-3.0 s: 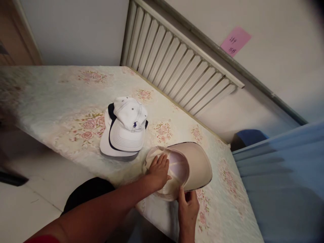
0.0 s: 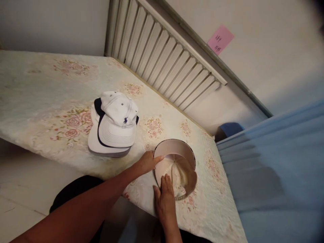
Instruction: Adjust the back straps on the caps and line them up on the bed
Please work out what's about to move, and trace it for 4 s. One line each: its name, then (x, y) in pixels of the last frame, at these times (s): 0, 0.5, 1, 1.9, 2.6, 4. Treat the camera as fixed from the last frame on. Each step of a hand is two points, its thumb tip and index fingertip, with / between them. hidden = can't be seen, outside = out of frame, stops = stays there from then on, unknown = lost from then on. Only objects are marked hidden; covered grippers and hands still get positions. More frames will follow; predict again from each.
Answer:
beige baseball cap: (176, 168) (178, 169) (178, 169) (180, 167) (180, 164) (180, 156)
left hand: (164, 157)/(163, 157) (165, 159)/(165, 160) (166, 159)/(166, 160) (169, 160)/(169, 163) (168, 157)/(167, 163) (166, 149)/(166, 156)
right hand: (157, 185)/(162, 176) (168, 177)/(170, 169) (169, 179)/(172, 171) (176, 173)/(176, 167) (167, 178)/(167, 170) (167, 179)/(168, 167)

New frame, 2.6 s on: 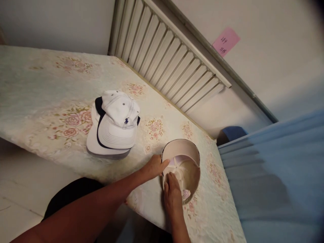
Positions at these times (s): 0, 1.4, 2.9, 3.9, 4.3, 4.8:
beige baseball cap: (182, 169) (182, 161) (184, 163) stops
left hand: (169, 160)/(168, 167) (168, 153)/(167, 159) (169, 155)/(169, 159) (168, 154)/(168, 158) (168, 154)/(168, 160) (168, 156)/(167, 163)
right hand: (167, 182)/(168, 173) (168, 184)/(169, 171) (161, 185)/(171, 173) unknown

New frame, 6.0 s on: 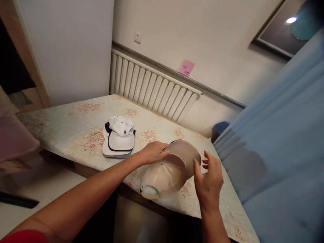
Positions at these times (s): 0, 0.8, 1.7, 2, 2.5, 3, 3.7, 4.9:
beige baseball cap: (170, 169) (172, 186) (162, 186) (162, 185) (164, 184) (169, 172) (174, 176) (185, 150)
left hand: (169, 151)/(168, 154) (161, 175)/(162, 180) (167, 189)/(168, 189) (166, 189)/(167, 190) (164, 192)/(165, 193) (155, 162)/(164, 166) (168, 176)/(172, 177) (178, 152)/(178, 150)
right hand: (197, 162)/(202, 154) (191, 165)/(193, 173) (184, 169)/(186, 177) (184, 171)/(185, 178) (186, 173)/(187, 180) (186, 184)/(181, 182) (193, 199)/(186, 196) unknown

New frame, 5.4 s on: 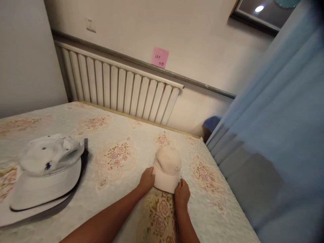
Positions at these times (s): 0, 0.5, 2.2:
left hand: (153, 176)/(156, 172) (156, 188)/(153, 176) unknown
right hand: (181, 183)/(180, 179) (179, 196)/(179, 187) unknown

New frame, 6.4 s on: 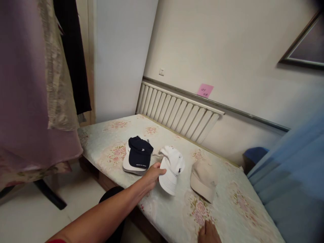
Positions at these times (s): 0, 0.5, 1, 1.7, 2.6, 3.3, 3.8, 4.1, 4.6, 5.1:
white cap with navy logo: (171, 168) (186, 193) (194, 192) (189, 184) (170, 169) (168, 168) (167, 166) (166, 166) (165, 164) (163, 164)
left hand: (166, 172)/(165, 167) (179, 193)/(177, 186) (167, 185)/(166, 193) (161, 187)/(159, 191) (161, 178)/(160, 180) (163, 175)/(162, 179) (162, 171)/(161, 177) (160, 170)/(160, 176) (162, 178)/(166, 173) (162, 178)/(163, 175)

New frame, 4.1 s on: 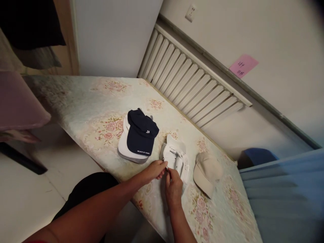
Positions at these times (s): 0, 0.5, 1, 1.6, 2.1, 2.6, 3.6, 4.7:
white cap with navy logo: (176, 158) (175, 156) (174, 157) (174, 156) (174, 156) (174, 156) (174, 156) (172, 170)
left hand: (168, 162)/(166, 169) (169, 174)/(176, 169) (170, 174)/(173, 172) (167, 175)/(175, 172) (167, 176)/(174, 172) (168, 177)/(175, 175) (174, 178)/(179, 174) (174, 185)/(174, 184)
right hand: (169, 173)/(166, 169) (174, 171)/(172, 174) (177, 174)/(173, 171) (173, 175)/(173, 173) (173, 176)/(174, 177) (174, 178)/(175, 177) (177, 173)/(176, 177) (190, 209)/(188, 208)

